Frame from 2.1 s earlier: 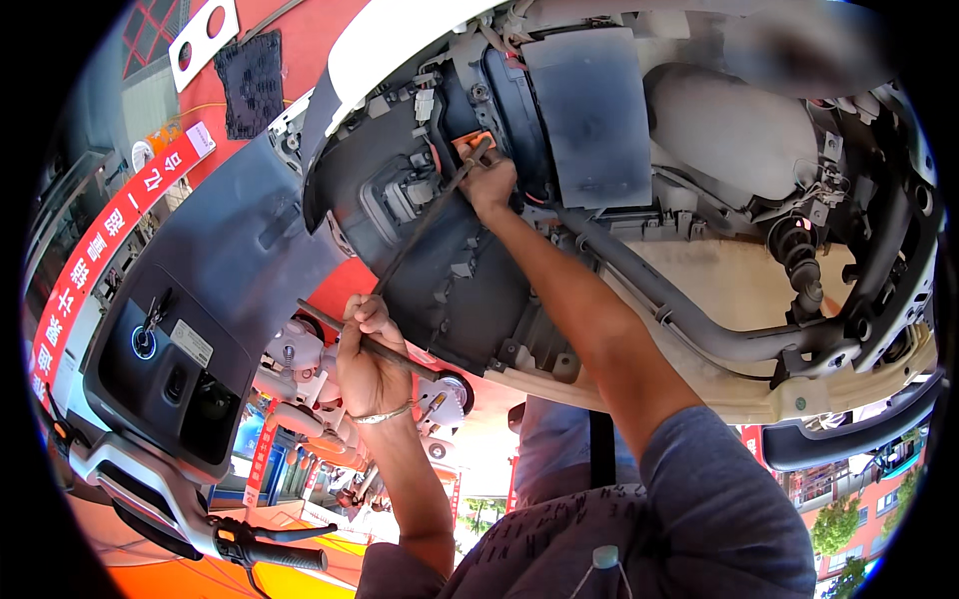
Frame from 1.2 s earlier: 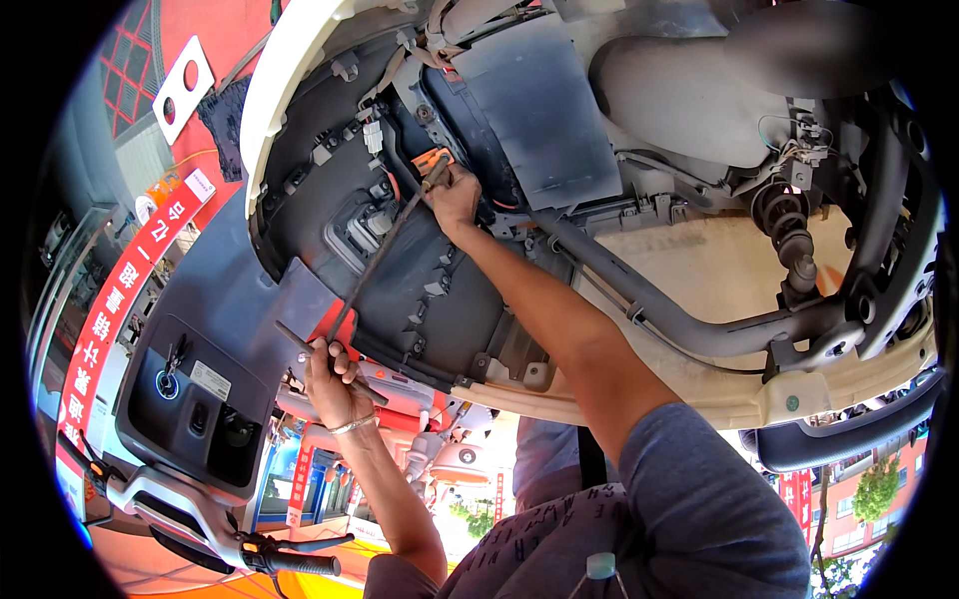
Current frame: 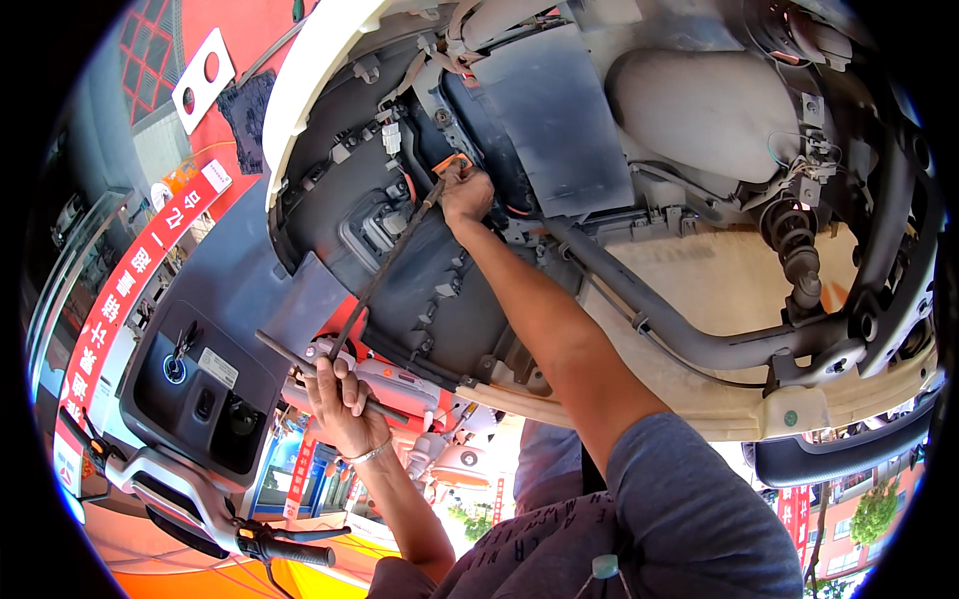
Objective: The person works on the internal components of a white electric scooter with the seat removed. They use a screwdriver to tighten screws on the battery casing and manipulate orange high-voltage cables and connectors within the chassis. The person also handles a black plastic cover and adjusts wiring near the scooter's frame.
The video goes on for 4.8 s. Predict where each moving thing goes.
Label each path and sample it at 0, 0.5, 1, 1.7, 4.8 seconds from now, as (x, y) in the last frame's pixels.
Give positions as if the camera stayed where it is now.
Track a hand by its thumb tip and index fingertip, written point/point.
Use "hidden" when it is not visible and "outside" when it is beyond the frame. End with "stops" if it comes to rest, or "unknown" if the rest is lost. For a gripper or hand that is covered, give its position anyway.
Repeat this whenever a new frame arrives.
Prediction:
T-handle socket wrench: (364, 299) (348, 311) (426, 308) (555, 413) (360, 302)
left hand: (316, 369)/(325, 358) (321, 361)/(321, 354) (394, 355)/(393, 355) (362, 477)/(361, 459) unknown
right hand: (451, 163)/(456, 180) (462, 156)/(462, 181) (458, 176)/(454, 207) (516, 385)/(505, 391) (371, 311)/(379, 299)

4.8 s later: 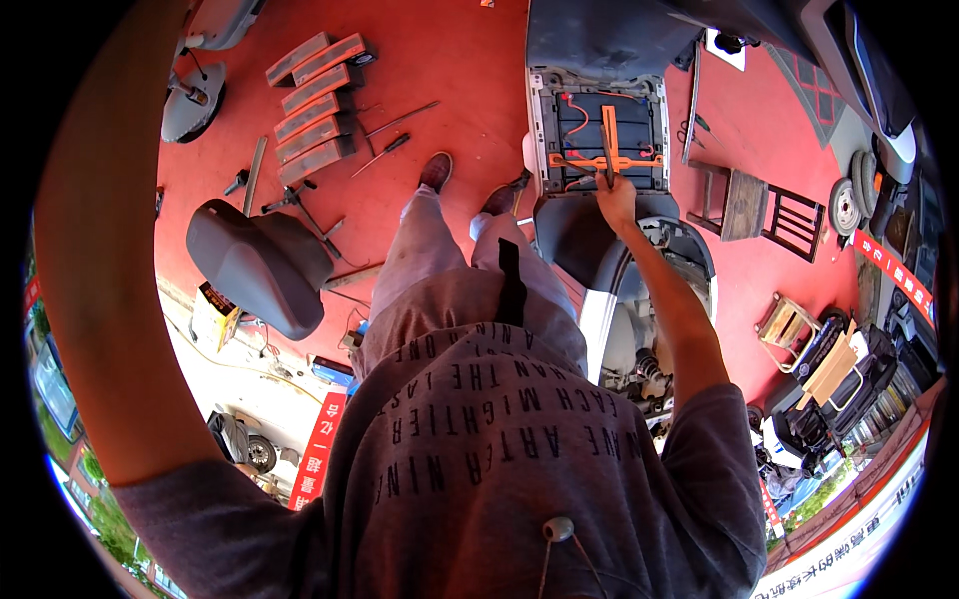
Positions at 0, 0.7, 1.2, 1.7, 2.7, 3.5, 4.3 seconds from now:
T-handle socket wrench: (608, 169) (583, 174) (638, 201) (616, 152) (636, 174) (633, 173) (641, 161)
right hand: (598, 173)/(603, 186) (593, 186)/(600, 185) (630, 179)/(629, 171) (609, 161)/(611, 167) (624, 176)/(636, 183) (628, 177)/(636, 169) (619, 226)/(597, 217)

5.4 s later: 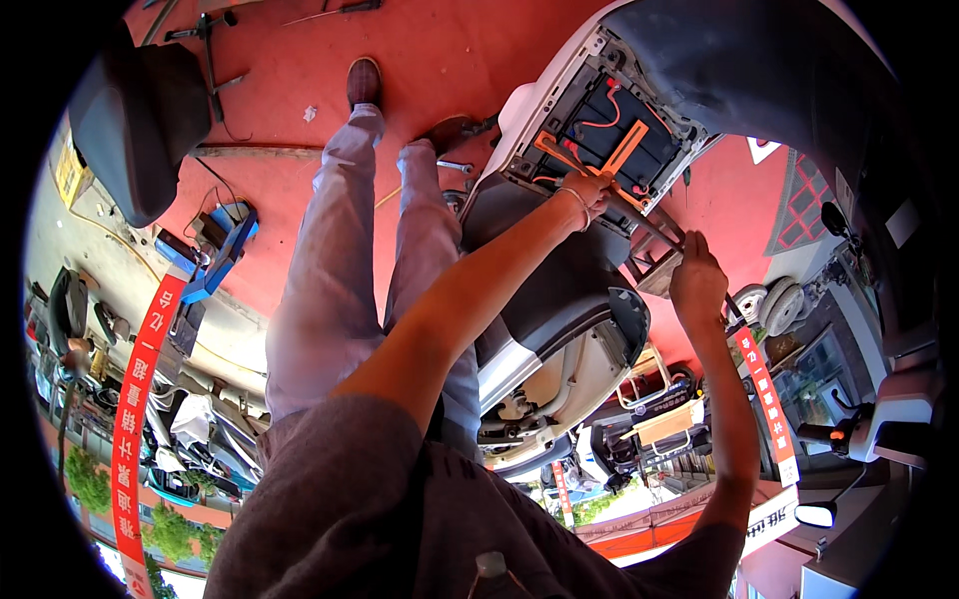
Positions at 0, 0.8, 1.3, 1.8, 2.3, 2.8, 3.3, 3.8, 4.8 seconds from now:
T-handle socket wrench: (659, 234) (618, 225) (619, 244) (626, 240) (605, 214) (631, 237) (603, 232) (585, 214) (622, 244)
left hand: (607, 170)/(611, 179) (614, 186)/(616, 193) (607, 196)/(608, 201) (607, 185)/(608, 192) (598, 186)/(604, 198) (595, 183)/(607, 192) (596, 206)/(595, 203) (654, 225)/(657, 223) (676, 238)/(643, 230)
right hand: (682, 259)/(673, 230) (640, 241)/(641, 251) (611, 263)/(620, 271) (629, 251)/(639, 245) (606, 222)/(604, 224) (658, 240)/(659, 205) (608, 222)/(614, 226) (604, 232)/(604, 212) (595, 212)/(596, 226)

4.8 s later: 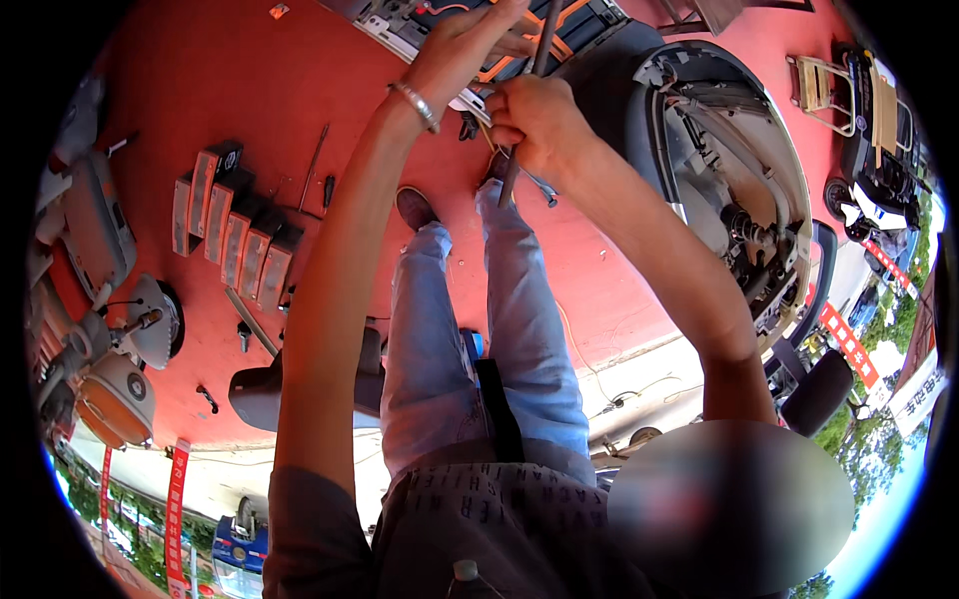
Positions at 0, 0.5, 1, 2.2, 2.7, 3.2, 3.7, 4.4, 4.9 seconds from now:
T-handle socket wrench: (539, 63) (431, 247) (556, 142) outside outside outside outside (696, 4) outside
left hand: (525, 0)/(539, 29) (390, 138)/(381, 130) (517, 63)/(511, 72) outside/(598, 6) outside/(603, 4) outside outside outside outside
right hand: (495, 85)/(504, 92) (505, 302)/(504, 286) (618, 183)/(622, 185) outside/(633, 10) outside/(644, 1) outside outside/(696, 7) outside/(686, 10) outside

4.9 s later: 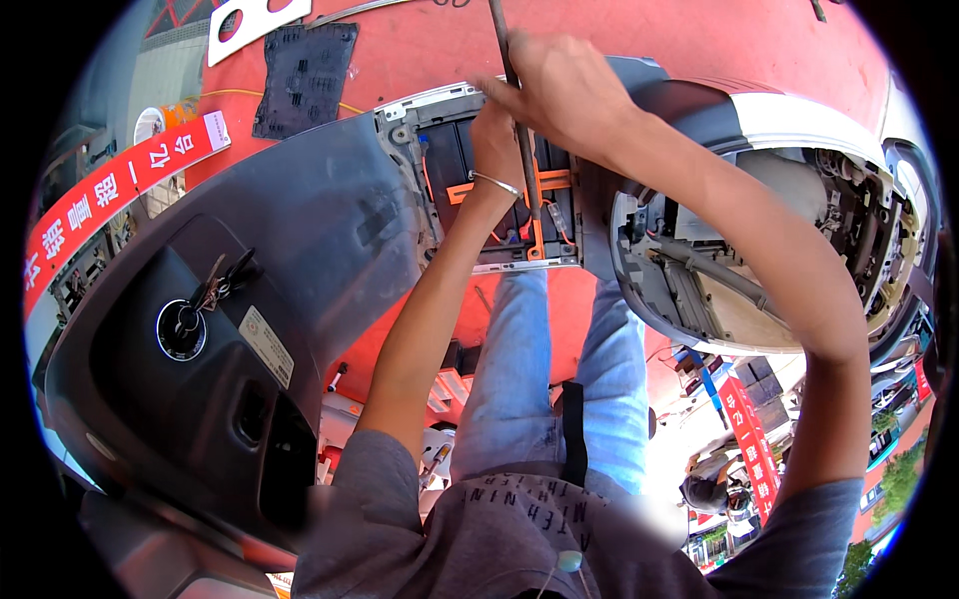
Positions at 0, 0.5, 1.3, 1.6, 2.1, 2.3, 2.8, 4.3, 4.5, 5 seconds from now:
T-handle socket wrench: (523, 135) (521, 82) (517, 82) (474, 94) (507, 91) (509, 82) (573, 141) (517, 82) (521, 82) (549, 95)
left hand: (529, 117)/(531, 107) (530, 93)/(527, 92) (524, 86)/(520, 86) (543, 94)/(534, 89) (536, 95)/(524, 88) (518, 85)/(516, 82) (548, 92)/(543, 91) (538, 92)/(539, 85) (542, 104)/(545, 97) (531, 97)/(533, 77)
right hand: (505, 76)/(517, 70) (538, 142)/(517, 138) (615, 109)/(590, 106) (508, 127)/(497, 114) (577, 52)/(608, 51) (543, 146)/(587, 151) (581, 99)/(582, 84) (553, 75)/(565, 76) (530, 92)/(558, 104) (516, 77)/(512, 119)

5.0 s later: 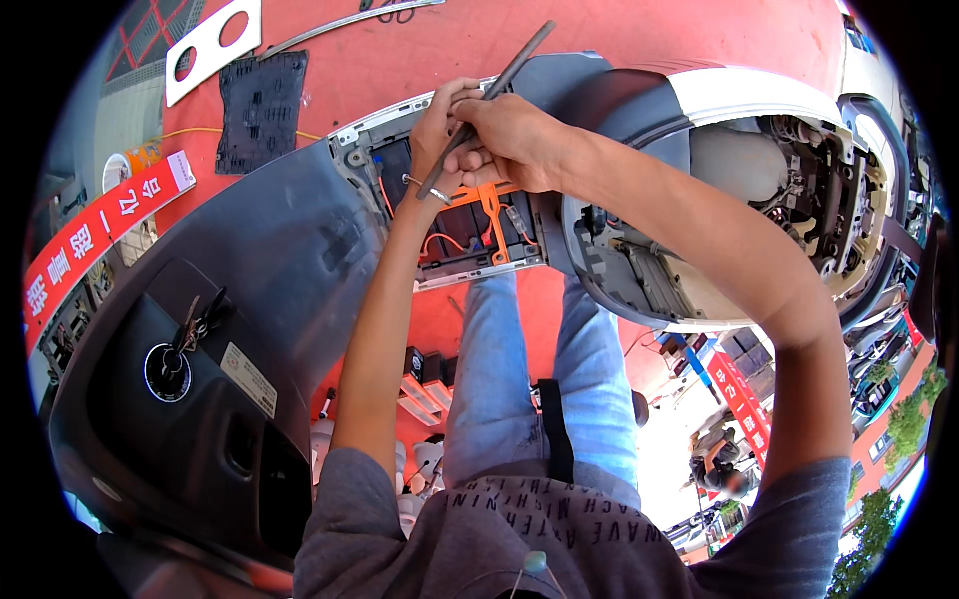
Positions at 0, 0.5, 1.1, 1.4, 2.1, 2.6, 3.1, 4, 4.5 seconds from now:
T-handle socket wrench: (482, 105) (445, 87) (457, 103) (444, 104) (448, 117) (448, 118) (445, 130) (440, 150) (438, 138)
left hand: (468, 108)/(468, 88) (420, 132)/(453, 128) (544, 123)/(561, 108) (547, 194)/(521, 181) (389, 141)/(398, 128) (540, 78)/(502, 70) (561, 211)/(549, 166) (377, 162)/(406, 171) (354, 131)/(369, 113)
right hand: (446, 93)/(447, 134) (457, 50)/(481, 37) (423, 121)/(411, 128) (448, 214)/(451, 193) (473, 102)/(510, 118) (394, 159)/(371, 162) (368, 101)/(377, 95) (481, 129)/(512, 112) (467, 144)/(468, 131)

